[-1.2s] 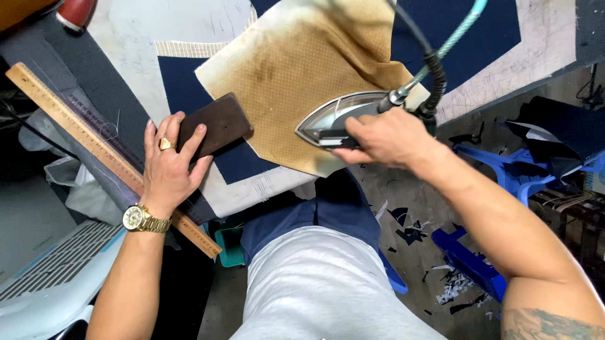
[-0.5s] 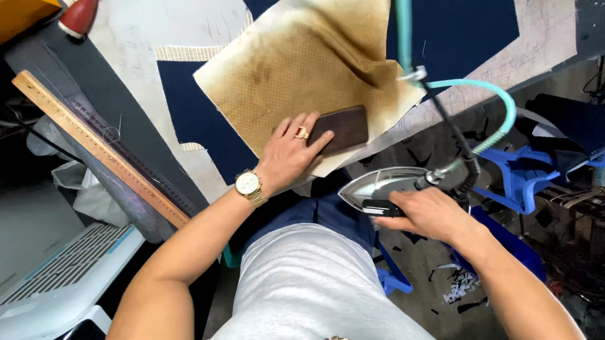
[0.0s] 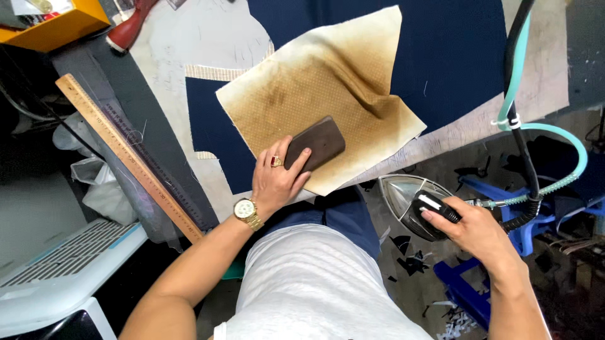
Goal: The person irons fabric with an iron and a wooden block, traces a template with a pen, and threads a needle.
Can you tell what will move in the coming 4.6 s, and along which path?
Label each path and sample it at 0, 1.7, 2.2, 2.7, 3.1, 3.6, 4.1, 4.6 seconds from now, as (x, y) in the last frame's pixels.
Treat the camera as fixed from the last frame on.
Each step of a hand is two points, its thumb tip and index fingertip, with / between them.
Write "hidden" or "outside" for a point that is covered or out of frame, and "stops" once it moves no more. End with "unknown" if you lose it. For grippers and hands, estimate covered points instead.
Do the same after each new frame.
dark brown pressing block: (314, 145) (317, 125) (176, 92) hidden hidden hidden hidden hidden
scorched tan pressing cloth: (321, 99) (321, 99) (375, 101) (574, 56) (548, 80) (548, 80) (548, 80) hidden
left hand: (307, 168)/(307, 149) (333, 143)/(316, 129) (200, 116)/(172, 97) unknown
right hand: (429, 218)/(437, 213) (406, 86)/(408, 68) (474, 92)/(471, 98) (521, 56)/(529, 43) (325, 162)/(322, 156) (260, 183)/(253, 172) (256, 192)/(249, 179) (227, 203)/(220, 199)

